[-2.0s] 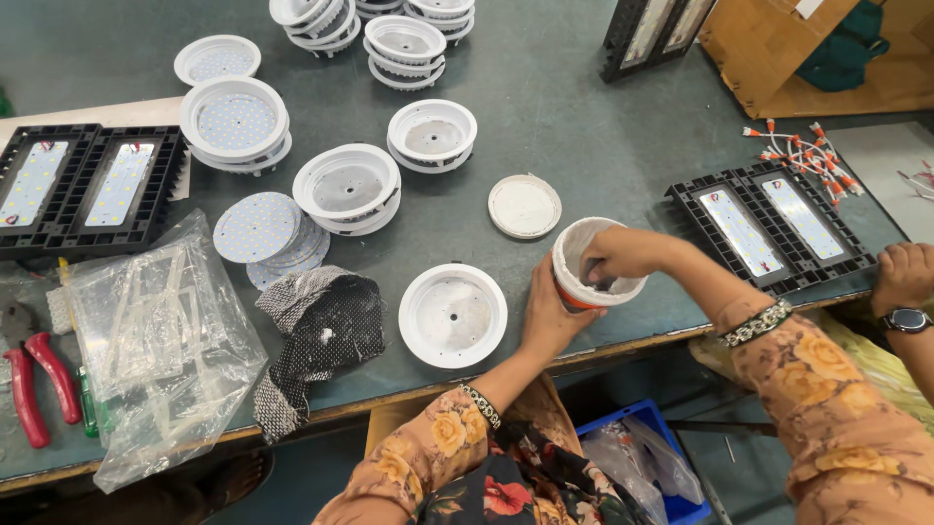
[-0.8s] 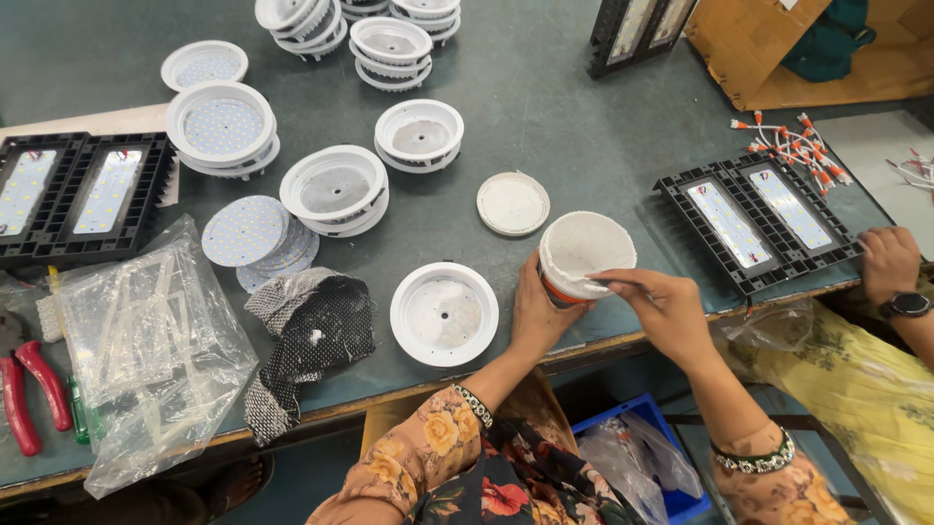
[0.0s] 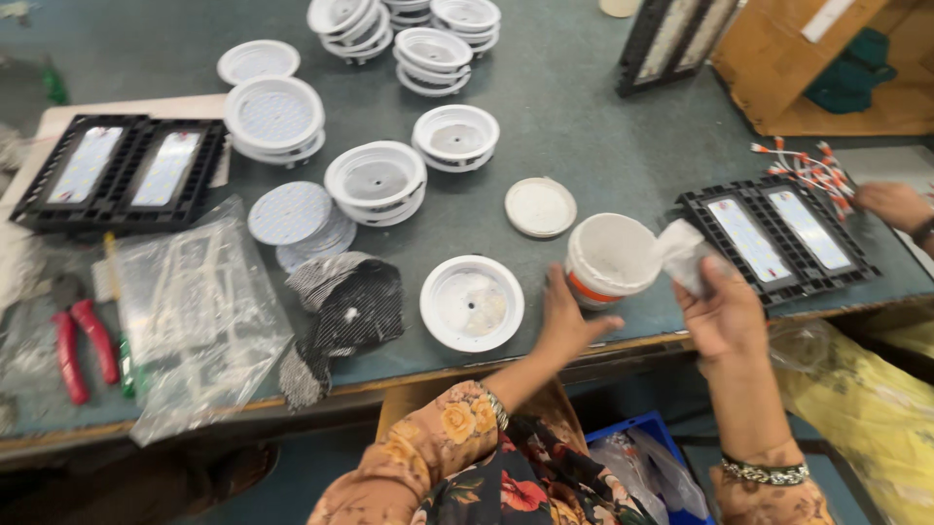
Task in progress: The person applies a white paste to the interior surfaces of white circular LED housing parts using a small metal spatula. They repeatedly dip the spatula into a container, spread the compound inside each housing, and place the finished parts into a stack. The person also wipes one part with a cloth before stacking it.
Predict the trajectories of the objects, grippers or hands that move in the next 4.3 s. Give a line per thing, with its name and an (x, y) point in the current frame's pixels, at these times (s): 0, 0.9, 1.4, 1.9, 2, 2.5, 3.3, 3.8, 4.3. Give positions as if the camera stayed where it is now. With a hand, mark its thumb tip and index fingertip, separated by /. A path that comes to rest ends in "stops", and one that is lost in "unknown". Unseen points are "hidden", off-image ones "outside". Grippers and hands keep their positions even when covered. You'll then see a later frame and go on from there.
small metal spatula: (683, 257) (471, 287) (484, 306) (487, 280) (479, 276) (490, 286) (486, 310) (464, 278) (493, 326)
left hand: (619, 324)/(554, 263) (443, 273)/(450, 277) (430, 275)/(432, 269) (445, 290)/(435, 280) (447, 289)/(440, 278) (441, 293)/(438, 275) stops
right hand: (708, 262)/(699, 250) (497, 292)/(471, 288) (505, 316)/(488, 304) (498, 282)/(491, 274) (490, 277)/(483, 270) (501, 283)/(496, 276) (505, 310)/(491, 301) (483, 277)/(473, 272) (526, 325)/(501, 320)

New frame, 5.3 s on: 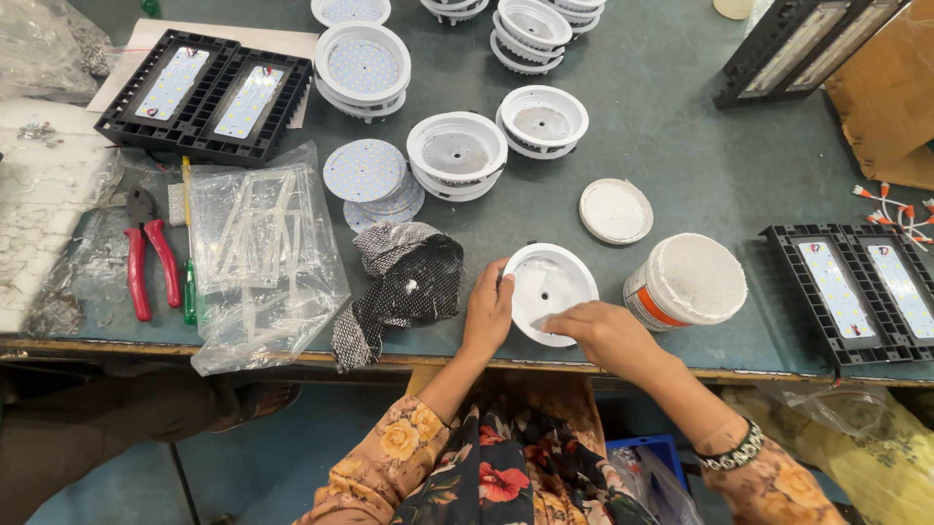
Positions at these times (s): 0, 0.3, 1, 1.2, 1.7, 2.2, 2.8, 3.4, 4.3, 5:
small metal spatula: (543, 324) (552, 274) (590, 274) (587, 270) (566, 272) (572, 289) (589, 318) (591, 314) (562, 322) (583, 325)
white round LED housing: (549, 295) (551, 294) (553, 279) (553, 279) (555, 282) (560, 286) stops
round LED circuit disc: (365, 171) (365, 171) (365, 171) (365, 171) (365, 171) (365, 171) (365, 171) (375, 157) (551, 309) (520, 292)
left hand: (508, 277)/(510, 264) (510, 276)/(510, 262) (522, 319)/(511, 304) (506, 307)/(492, 285) (519, 266)/(515, 249) (522, 267)/(517, 251) (485, 176)/(466, 149) (397, 187)/(363, 127) (508, 293)/(544, 248) (473, 262)/(509, 240)
right hand: (576, 333)/(548, 325) (572, 279)/(558, 272) (602, 280)/(594, 263) (599, 270)/(590, 256) (590, 284)/(572, 272) (593, 296)/(582, 283) (608, 322)/(601, 312) (607, 316)/(602, 310) (600, 344)/(585, 328) (616, 342)/(606, 324)

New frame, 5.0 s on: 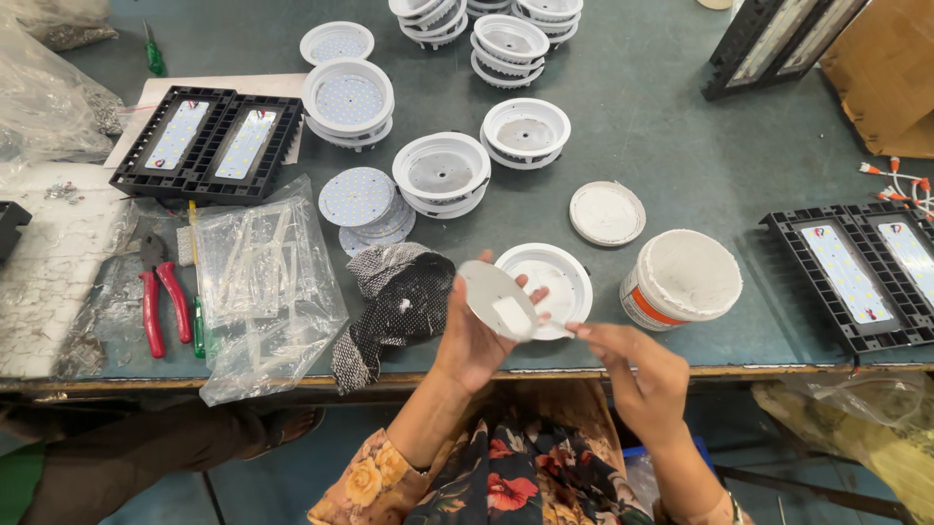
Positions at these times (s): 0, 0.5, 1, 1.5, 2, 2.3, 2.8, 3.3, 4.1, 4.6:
small metal spatula: (562, 328) (570, 309) (556, 339) (568, 312) (562, 310) (555, 315) (534, 323) (521, 343) (546, 323) (535, 389)
round LED circuit disc: (498, 300) (525, 331) (530, 326) (525, 332) (523, 329) (522, 326) (518, 325) (508, 317) (519, 332) (495, 316)
left hand: (453, 275)/(492, 252) (519, 354)/(517, 267) (561, 391)/(518, 271) (541, 392)/(517, 266) (551, 393)/(511, 268) (555, 393)/(512, 268) (508, 358)/(515, 268) (486, 333)/(508, 271) (487, 352)/(534, 273) (470, 332)/(497, 265)
right hand: (597, 343)/(583, 326) (576, 313)/(572, 295) (549, 339)/(544, 314) (578, 317)/(574, 298) (574, 313)/(568, 296) (564, 320)/(558, 300) (552, 341)/(544, 322) (541, 355)/(533, 337) (571, 333)/(561, 317) (579, 403)/(565, 385)

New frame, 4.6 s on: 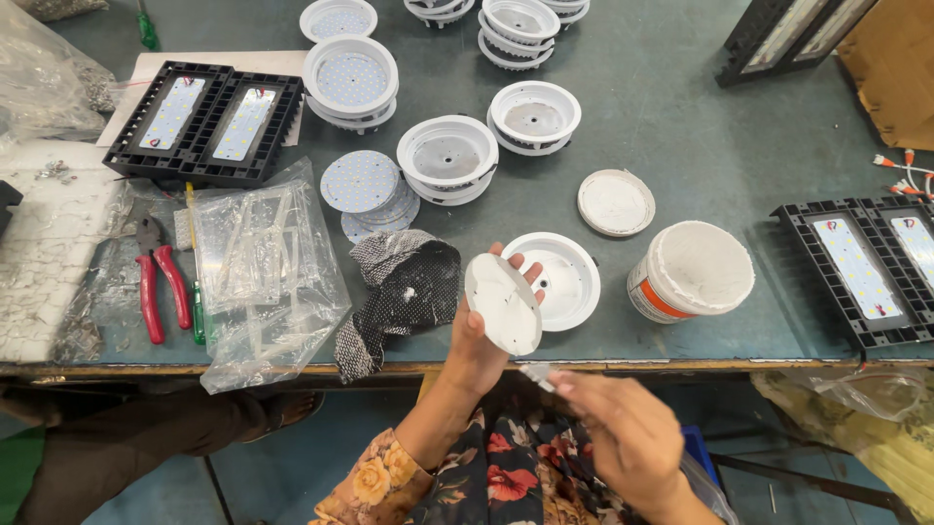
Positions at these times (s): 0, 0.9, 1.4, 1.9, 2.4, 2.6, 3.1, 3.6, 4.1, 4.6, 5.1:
small metal spatula: (541, 378) (565, 322) (550, 322) (665, 353) (677, 355) (675, 360) (740, 403) (749, 366) (798, 314) (705, 268) (736, 252)
white round LED housing: (550, 280) (550, 280) (550, 280) (550, 280) (553, 276) (552, 263) (652, 150) (695, 127) stops
round LED circuit disc: (502, 303) (520, 330) (523, 325) (556, 261) (545, 280) (546, 264) (648, 153) (695, 129) stops
white round LED housing: (534, 114) (534, 114) (534, 114) (534, 114) (534, 114) (534, 114) (534, 114) (544, 104) (536, 251) (519, 250) (519, 250)
left hand: (475, 319)/(500, 249) (531, 390)/(513, 260) (527, 386)/(518, 256) (570, 308)/(556, 213) (508, 273)/(495, 255) (510, 253)/(504, 252) (631, 141)/(620, 150) (547, 132)/(548, 121) (515, 293)/(533, 283) (661, 335)/(635, 257) (658, 322)/(627, 255)
right hand: (586, 392)/(573, 375) (577, 329)/(574, 308) (565, 341)/(559, 319) (681, 362)/(685, 344) (703, 363)/(698, 344) (700, 365)/(693, 347) (763, 412)/(751, 388) (781, 376)/(770, 355) (822, 317)/(813, 299) (702, 266)/(698, 260) (736, 247)/(727, 236)

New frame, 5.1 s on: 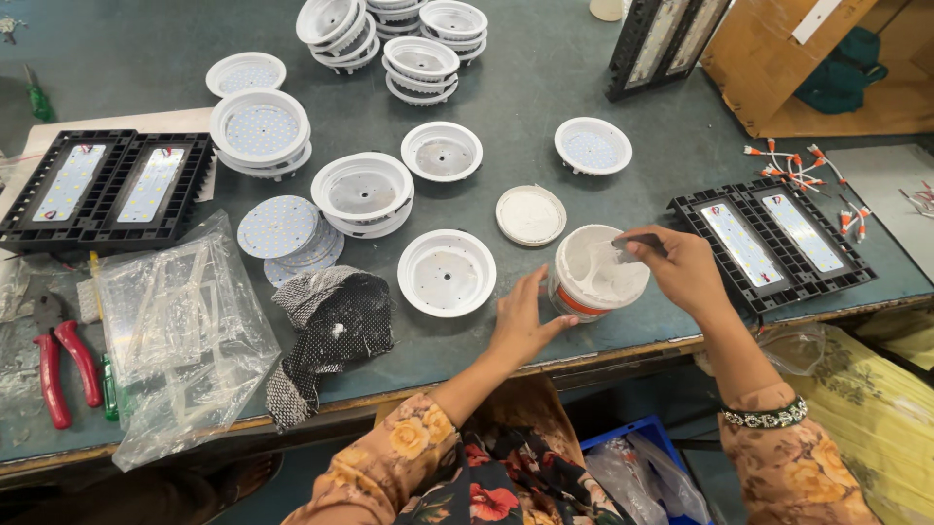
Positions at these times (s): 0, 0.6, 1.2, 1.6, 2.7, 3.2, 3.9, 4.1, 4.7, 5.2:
small metal spatula: (630, 251) (623, 276) (647, 304) (502, 290) (454, 291) (449, 302) (463, 299) (472, 315) (515, 296) (520, 289)
white round LED housing: (447, 273) (447, 273) (451, 271) (466, 299) (462, 313) (461, 313) (460, 310) (461, 311) (473, 290) (478, 294)
left hand: (577, 323)/(544, 265) (445, 325)/(430, 284) (413, 254)/(392, 237) (430, 285)/(428, 278) (421, 298)/(425, 285) (421, 299)/(423, 284) (422, 299)/(422, 286) (421, 300)/(421, 287) (423, 337)/(414, 327) (456, 262)/(456, 254)
right hand: (629, 247)/(622, 238) (628, 272)/(623, 259) (666, 298)/(665, 287) (510, 297)/(508, 282) (470, 291)/(461, 283) (469, 311)/(452, 303) (489, 307)/(470, 299) (496, 325)/(478, 317) (524, 298)/(520, 287) (516, 292)/(515, 278)

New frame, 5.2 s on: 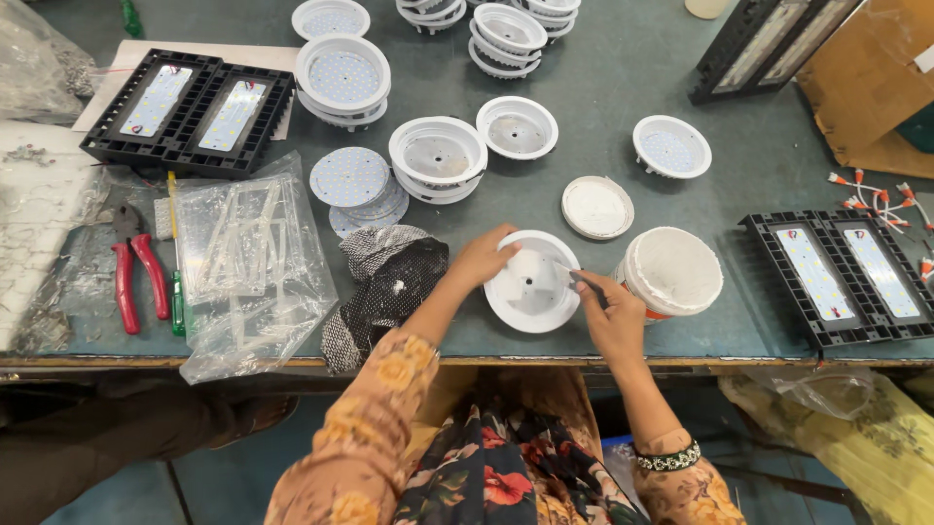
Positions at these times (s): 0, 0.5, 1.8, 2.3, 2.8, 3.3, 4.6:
small metal spatula: (584, 284) (537, 296) (555, 294) (528, 300) (524, 286) (549, 320) (589, 305)
white round LED housing: (531, 281) (530, 302) stops
left hand: (517, 246)/(515, 238) (494, 278)/(498, 266) (489, 315)/(476, 301) (493, 284)/(490, 276) (493, 289)/(489, 276) (493, 290)/(489, 274) (480, 276)/(473, 256)
right hand: (580, 286)/(580, 272) (532, 317)/(527, 295) (567, 300)/(561, 283) (538, 312)/(531, 302) (556, 290)/(531, 285) (571, 330)/(551, 318) (610, 309)/(601, 298)

